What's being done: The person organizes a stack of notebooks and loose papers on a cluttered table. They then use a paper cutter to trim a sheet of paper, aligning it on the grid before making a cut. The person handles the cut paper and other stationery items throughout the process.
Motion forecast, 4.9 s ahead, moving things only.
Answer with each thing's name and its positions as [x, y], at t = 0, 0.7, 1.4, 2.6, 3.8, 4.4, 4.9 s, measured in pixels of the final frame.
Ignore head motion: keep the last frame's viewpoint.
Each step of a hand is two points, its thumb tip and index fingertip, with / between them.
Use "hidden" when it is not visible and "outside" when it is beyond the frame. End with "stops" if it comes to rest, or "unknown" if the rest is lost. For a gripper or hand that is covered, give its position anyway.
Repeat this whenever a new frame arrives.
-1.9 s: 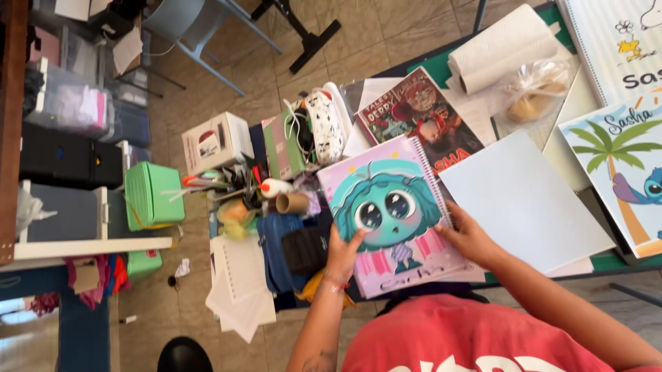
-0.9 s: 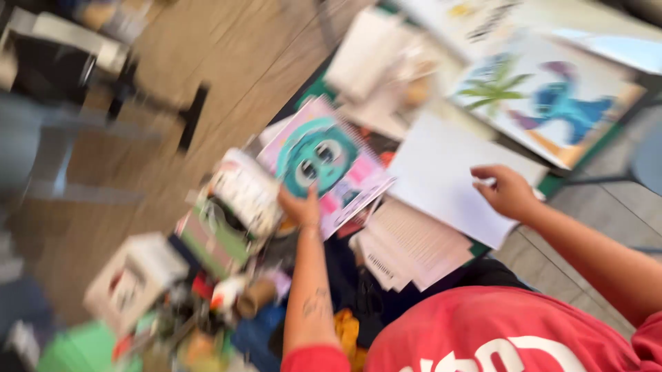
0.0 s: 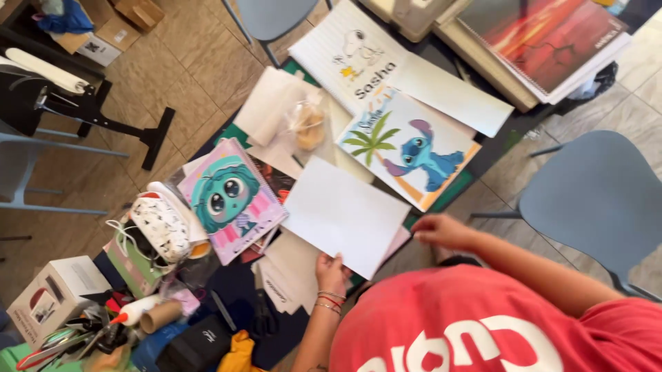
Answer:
large blank white sheet: [344, 215] [353, 214] [317, 241] [322, 252] [292, 319] [298, 335] [302, 333]
narrow white paper strip: [453, 95] [454, 95] [385, 174] [371, 177] stops
Stitch and palm tree Sasha cover: [408, 148] [408, 148] [408, 148] [408, 148] [408, 148] [403, 137] [411, 123]
left hand: [341, 252]/[332, 249] [342, 256]/[338, 251] [315, 290]/[309, 285] [321, 301]/[317, 295] [316, 357]/[308, 354] outside outside/[318, 368]
right hand: [415, 237]/[412, 229] [491, 129]/[496, 130] [422, 216]/[422, 212] [406, 217]/[410, 223] [445, 185]/[453, 187] [453, 161]/[461, 160] [462, 155]/[469, 151]

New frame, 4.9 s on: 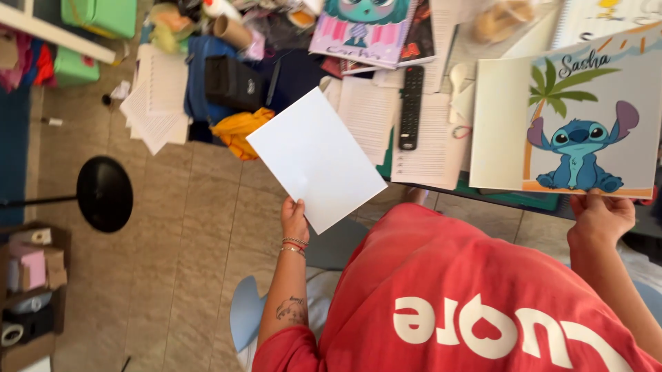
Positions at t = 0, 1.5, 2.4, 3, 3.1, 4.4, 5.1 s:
large blank white sheet: [317, 160] [449, 124] [450, 124] [451, 123] [451, 125] [451, 120] [467, 121]
Stitch and palm tree Sasha cover: [592, 119] [601, 144] [571, 130] [570, 133] [572, 133] outside outside
left hand: [301, 199]/[299, 192] [407, 143]/[410, 134] [421, 145]/[423, 137] [423, 147]/[425, 138] [423, 148]/[425, 139] [422, 137]/[407, 119] [470, 142]/[455, 121]
right hand: [590, 190]/[603, 193] [584, 225]/[588, 233] [564, 212]/[567, 216] [565, 214]/[568, 217] [566, 214]/[570, 218] outside outside

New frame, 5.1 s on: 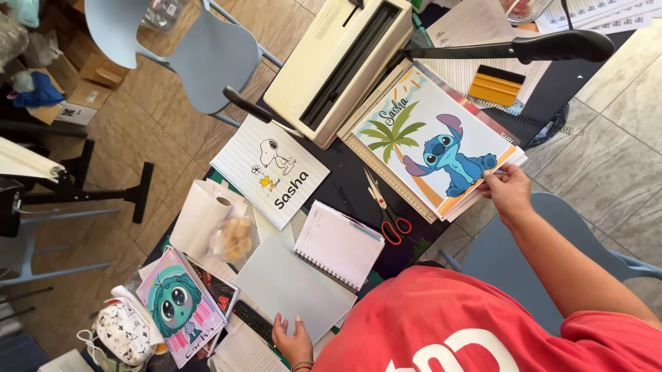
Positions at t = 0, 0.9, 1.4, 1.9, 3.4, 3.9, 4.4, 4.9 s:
large blank white sheet: [293, 289] [295, 293] [288, 260] stops
narrow white paper strip: hidden hidden hidden hidden [413, 152] [423, 146] [451, 168] [415, 154]
Stitch and palm tree Sasha cover: [434, 139] [441, 143] [341, 232] [265, 338] [290, 299] stops
left hand: [297, 317]/[279, 314] [303, 338]/[281, 337] [301, 342]/[300, 321] outside/[262, 370] [289, 332]/[267, 336] [292, 326]/[271, 331] [301, 335]/[279, 342] [310, 357]/[290, 368]
right hand: [486, 172]/[496, 166] [484, 181]/[489, 174] [388, 262]/[396, 258] [364, 300]/[369, 288] [464, 188]/[471, 183] [479, 182]/[483, 175] [444, 112]/[446, 111] [365, 121]/[359, 125]

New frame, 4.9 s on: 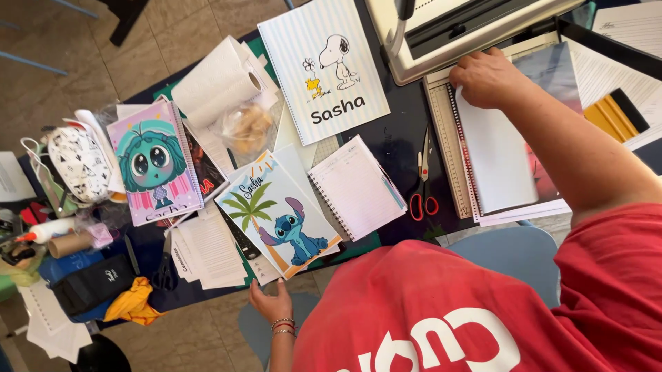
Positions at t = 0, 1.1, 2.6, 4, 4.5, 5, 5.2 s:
narrow white paper strip: [494, 150] [483, 160] stops
Stitch and palm tree Sasha cover: [278, 215] [280, 214] [514, 143] [511, 141] [508, 148] [464, 160] [395, 172]
left hand: [279, 279]/[254, 279] [281, 264]/[256, 265] [276, 259]/[261, 251] [283, 251]/[265, 246] [284, 251]/[266, 245] [357, 225]/[350, 205] [359, 224]/[351, 202]
right hand: [468, 85]/[455, 84] [403, 172]/[395, 162] [574, 197]/[579, 191] [579, 171]/[583, 165] [578, 171]/[584, 165] [535, 204]/[538, 195] [450, 211]/[457, 199]

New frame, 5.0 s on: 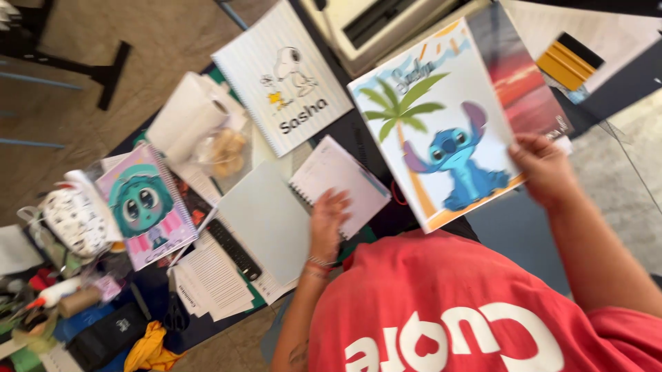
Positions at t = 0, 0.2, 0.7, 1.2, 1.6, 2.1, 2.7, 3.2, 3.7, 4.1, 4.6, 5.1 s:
Stitch and palm tree Sasha cover: [437, 126] [370, 151] [285, 212] stops
left hand: [342, 208]/[334, 191] [343, 205]/[333, 187] [276, 242]/[251, 236] [443, 185]/[420, 146] [485, 170]/[441, 125] [486, 168]/[443, 127] [471, 165]/[441, 134] [483, 196]/[446, 176] [490, 196]/[454, 172] [473, 193]/[457, 173] [468, 191]/[456, 172] [478, 191]/[462, 168]
right hand: [512, 148]/[513, 139] [432, 176]/[435, 162] [406, 226]/[403, 215] [489, 152]/[486, 130] [457, 126]/[442, 79] [460, 124]/[444, 79] [459, 123]/[448, 80] [504, 145]/[490, 114] [531, 160]/[522, 117] [534, 160]/[526, 123] [540, 167]/[527, 128] [549, 170]/[531, 135]

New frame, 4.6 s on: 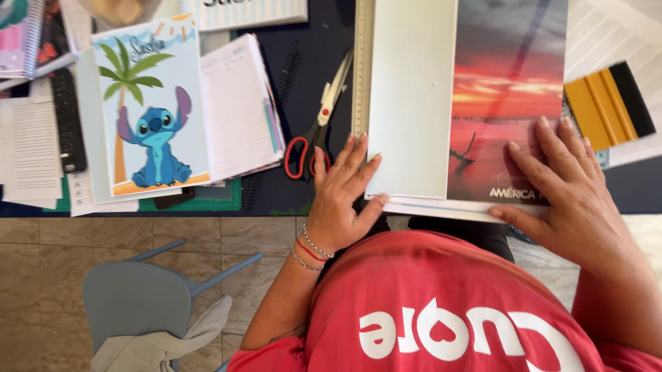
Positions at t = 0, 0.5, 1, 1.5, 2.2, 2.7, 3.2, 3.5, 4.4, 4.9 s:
narrow white paper strip: [412, 95] [412, 95] [414, 97] [418, 62] [407, 27] [400, 17] hidden hidden hidden hidden
red sunset América notebook: [471, 98] [471, 98] [471, 103] [489, 63] [434, 58] [413, 58] [402, 60] [397, 59] [396, 52] [397, 47]
white Stitch sheet with blue name lines: hidden hidden [472, 205] [472, 205] [488, 102] [481, 116] [504, 90] [506, 88] [478, 108] [503, 81]
dark blue floral name sheet: hidden hidden hidden hidden [471, 194] [499, 208] [485, 162] [499, 150] hidden hidden
hole-punched Stitch beach cover: hidden hidden hidden hidden hidden hidden [475, 184] [475, 184] [475, 184] [475, 167]
left hand: [386, 196]/[382, 156] [399, 205]/[390, 150] [404, 202]/[405, 152] [386, 154]/[396, 131] [352, 127]/[362, 106] [345, 121]/[357, 101] [344, 119]/[356, 100] [340, 115]/[354, 99] [331, 111]/[347, 87] [330, 106]/[348, 89]
right hand: [499, 216]/[513, 148] [508, 226]/[512, 158] [536, 189]/[521, 169] [516, 238]/[515, 186] [575, 199]/[572, 177] [523, 230]/[524, 188] [583, 155]/[587, 148] [611, 131]/[636, 154] [517, 210]/[521, 199] [582, 149]/[561, 144]

